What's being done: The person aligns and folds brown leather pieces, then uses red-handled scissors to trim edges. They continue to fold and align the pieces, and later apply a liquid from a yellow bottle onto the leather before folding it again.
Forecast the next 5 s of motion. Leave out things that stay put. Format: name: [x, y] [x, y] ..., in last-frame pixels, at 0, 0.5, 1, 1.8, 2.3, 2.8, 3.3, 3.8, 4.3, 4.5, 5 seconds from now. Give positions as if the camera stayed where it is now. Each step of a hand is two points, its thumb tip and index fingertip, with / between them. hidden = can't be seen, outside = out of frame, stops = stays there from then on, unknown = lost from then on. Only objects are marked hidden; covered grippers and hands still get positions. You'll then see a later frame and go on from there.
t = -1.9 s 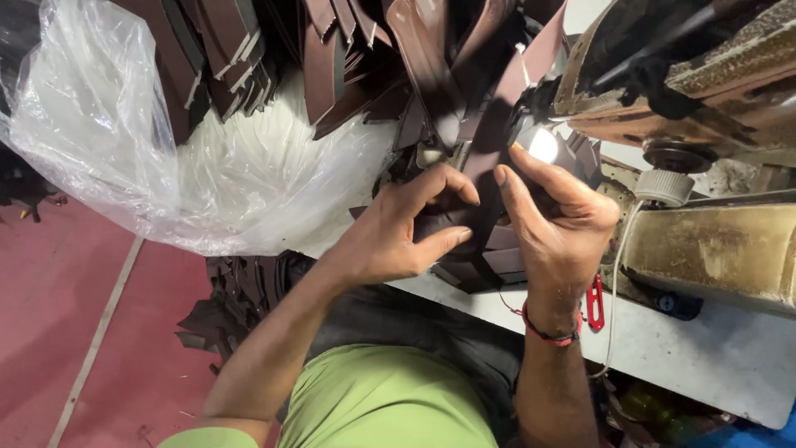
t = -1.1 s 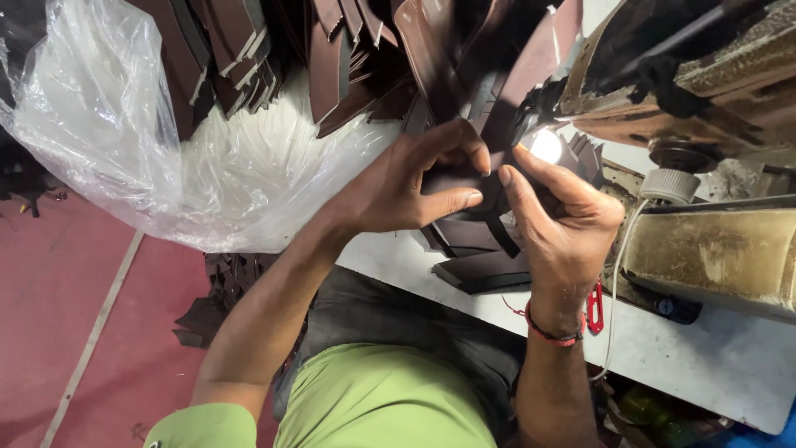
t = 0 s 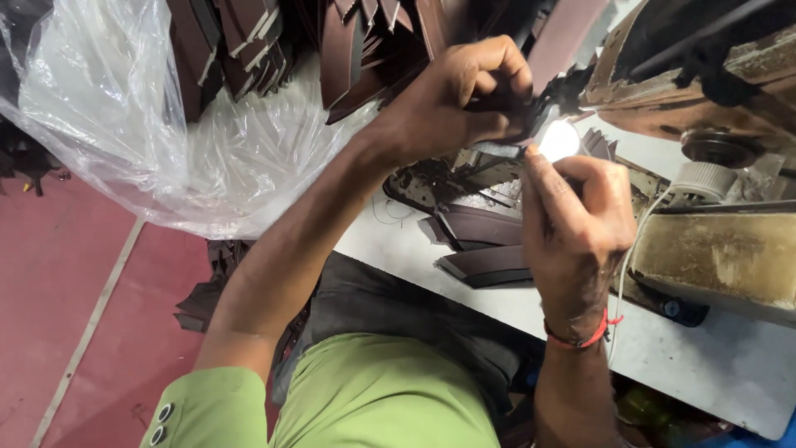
brown V-shaped leather piece: [516, 124] [527, 117] [535, 122] [534, 121] [535, 133] [525, 130] [523, 124] [539, 92] [563, 56] [573, 44] outside
left hand: [504, 131]/[520, 96] [510, 124]/[510, 100] [520, 128]/[528, 104] [511, 149]/[521, 119] [526, 133]/[530, 117] [516, 145]/[512, 121] [505, 180]/[492, 139] [501, 170]/[494, 147] [510, 133]/[504, 114] [519, 124]/[514, 102] [621, 25]/outside
right hand: [530, 171]/[532, 156] [636, 195]/[648, 175] [781, 360]/[784, 368] [791, 364]/[793, 360] [545, 204]/[565, 177] [527, 169]/[545, 150] [525, 168]/[546, 145] [528, 166]/[545, 143] [525, 172]/[539, 146] [526, 193]/[541, 169] [656, 220]/[749, 207]

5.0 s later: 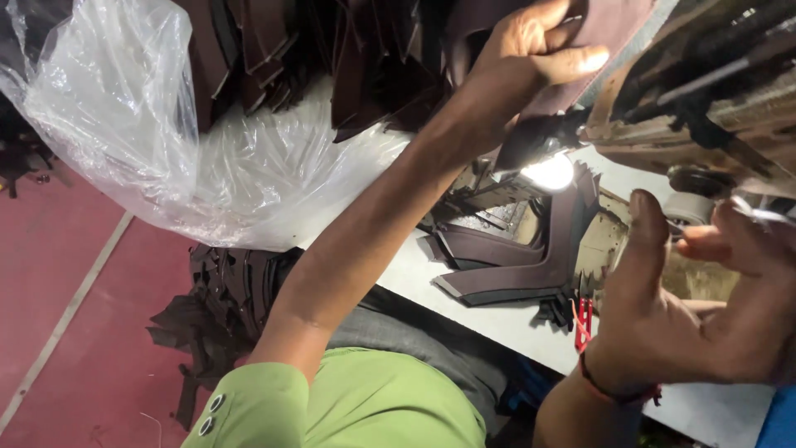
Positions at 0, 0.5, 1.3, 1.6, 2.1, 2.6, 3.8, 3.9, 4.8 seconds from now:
red-handled thread snips: [583, 314] [583, 314] [583, 314] [583, 314] [583, 314] [583, 314] hidden hidden [621, 318]
brown V-shaped leather piece: [603, 31] [604, 16] [627, 25] [638, 24] [631, 26] [638, 25] [576, 53] [565, 52] [580, 65]
shiny round metal bobbin cover: [551, 172] [551, 172] [551, 172] [551, 172] [551, 172] [551, 172] [562, 165] [595, 170] [598, 187]
left hand: [606, 59]/[612, 1] [594, 61]/outside [580, 77]/outside [557, 95]/[566, 23] [461, 142]/[423, 114] [510, 141]/[508, 127] [548, 108]/[553, 104] [547, 107]/[571, 86] [552, 107]/[556, 90]
right hand: [637, 225]/[714, 214] [676, 250]/[693, 226] [678, 239]/[735, 240] [706, 253]/[700, 206] [560, 245]/[574, 219] [511, 255]/[519, 235] [530, 186]/[567, 145] [576, 191]/[604, 159] [611, 329]/[617, 335]

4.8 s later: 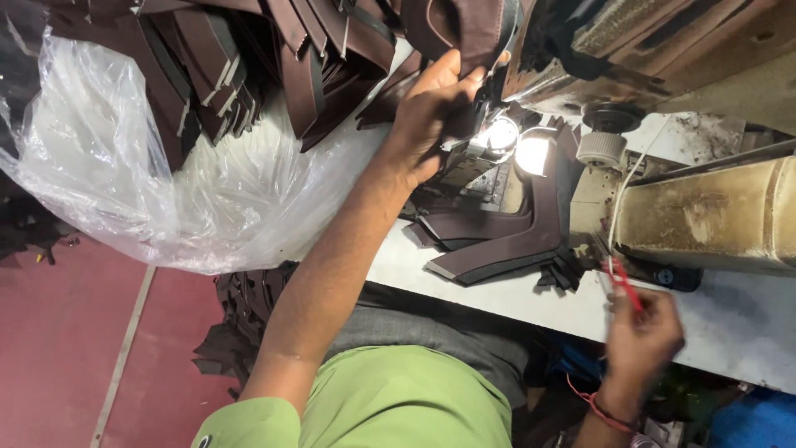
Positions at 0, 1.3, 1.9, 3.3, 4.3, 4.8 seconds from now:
red-handled thread snips: [618, 277] [546, 194] [540, 193] stops
left hand: [477, 77]/[486, 56] [475, 74]/[476, 76] [471, 72]/[474, 72] [467, 76]/[464, 53] [456, 83]/[444, 56] [472, 78]/[483, 62]
right hand: [618, 290]/[626, 294] [564, 218]/[569, 194] [561, 217]/[566, 193] [558, 220]/[568, 199] [556, 213]/[566, 193] [565, 213]/[555, 189]

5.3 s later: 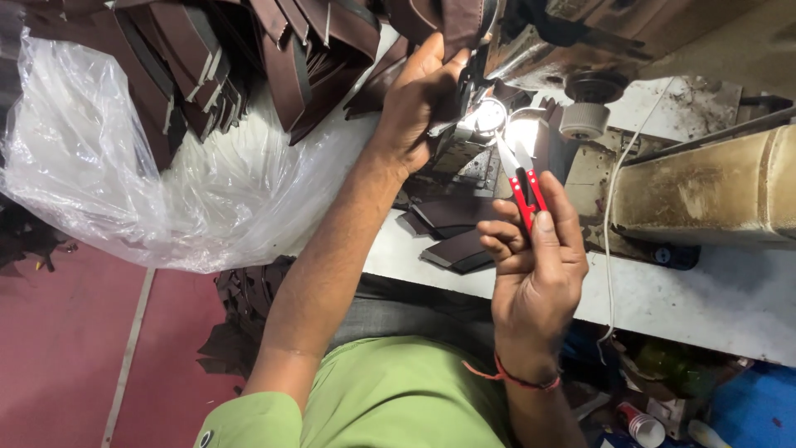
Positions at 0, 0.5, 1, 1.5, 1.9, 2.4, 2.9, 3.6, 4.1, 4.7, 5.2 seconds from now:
red-handled thread snips: [524, 184] [523, 189] [526, 190] [528, 182] [530, 182] [533, 178] [536, 201] [513, 186] [513, 185] [526, 188] [535, 180]
left hand: [462, 60]/[462, 63] [461, 61]/[458, 39] [456, 67]/[439, 45] [460, 66]/[442, 40] [460, 66]/[443, 37] [462, 64]/[446, 40] [465, 62]/[474, 48] [463, 65]/[470, 47] [466, 63]/[465, 62] [461, 64]/[439, 38] [467, 66]/[465, 54]
right hand: [549, 217]/[545, 177] [518, 217]/[533, 173] [515, 204]/[533, 167] [524, 197]/[529, 167] [536, 195]/[524, 166] [562, 193]/[526, 169] [536, 218]/[560, 174] [538, 217]/[532, 186] [539, 216]/[530, 185] [529, 210]/[525, 182] [554, 196]/[535, 180]

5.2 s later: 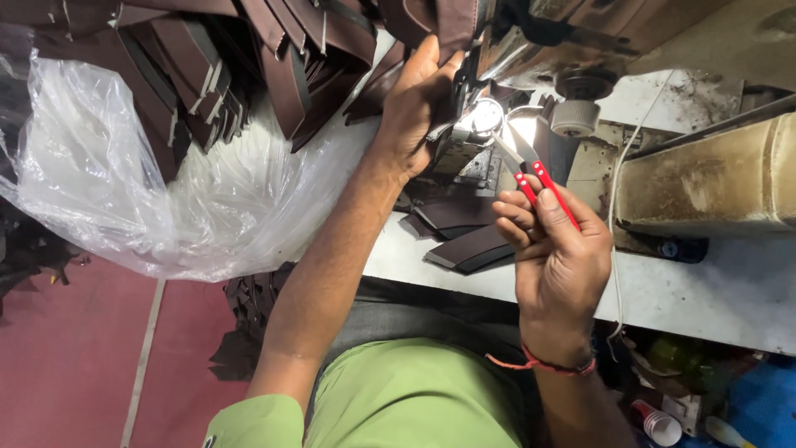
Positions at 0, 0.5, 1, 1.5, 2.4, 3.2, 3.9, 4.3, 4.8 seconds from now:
red-handled thread snips: [531, 177] [527, 181] [522, 189] [526, 199] [582, 240] [575, 251] stops
brown V-shaped leather piece: [456, 21] [458, 21] [458, 20] [456, 17] [454, 24] [444, 9] [433, 11] stops
brown V-shaped leather piece: [479, 244] [479, 244] [479, 244] [479, 244] [479, 244] [479, 244] [523, 197] [532, 228] [457, 253]
shiny round metal bobbin cover: [524, 129] [524, 129] [524, 129] [524, 129] [524, 129] [486, 113] [480, 117] stops
left hand: [460, 66]/[459, 55] [453, 64]/[437, 41] [454, 59]/[456, 37] [454, 60]/[461, 43] [434, 122]/[438, 89] [448, 72]/[462, 43] [491, 252]/[507, 222] [474, 257]/[500, 222] [408, 318]/[414, 284]
right hand: [552, 193]/[532, 177] [556, 203]/[544, 169] [553, 206]/[536, 173] [560, 219]/[540, 177] [568, 237]/[576, 225] [484, 184]/[502, 114] [521, 178]/[542, 151] [546, 196]/[590, 152] [483, 219]/[504, 159]

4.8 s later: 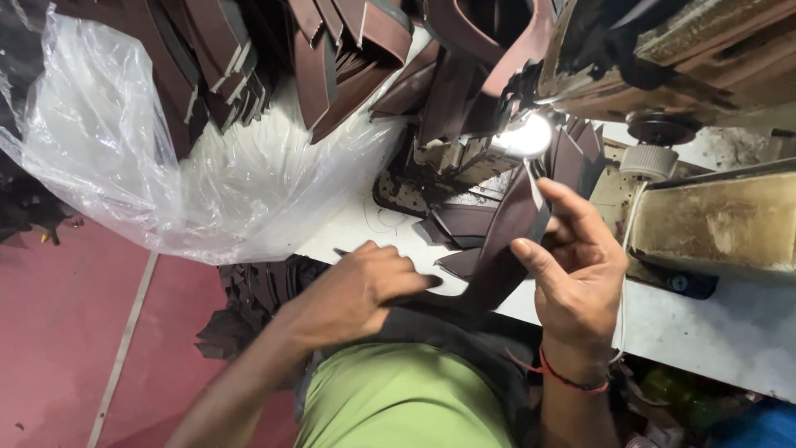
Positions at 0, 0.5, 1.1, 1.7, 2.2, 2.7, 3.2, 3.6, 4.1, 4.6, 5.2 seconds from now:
brown V-shaped leather piece: [491, 276] [465, 236] [459, 232] [460, 219] [461, 200] [465, 168] [465, 156] [466, 146] [459, 134] [451, 116] [481, 138]
left hand: [422, 330]/[432, 297] [464, 181]/[466, 143] [467, 166]/[465, 134] [455, 248]/[453, 206] [451, 235]/[450, 197] [455, 206]/[454, 168] [463, 178]/[466, 144] [469, 153]/[475, 113] [472, 139]/[473, 111] [464, 141]/[454, 124] [466, 142]/[475, 115]
right hand: [516, 242]/[543, 183] [488, 173]/[503, 160] [485, 174]/[498, 141] [486, 169]/[499, 138] [486, 169]/[499, 141] [486, 167]/[496, 141] [469, 210]/[494, 157] [484, 186]/[483, 167] [496, 165]/[485, 148] [748, 289]/[775, 297] [776, 295]/outside

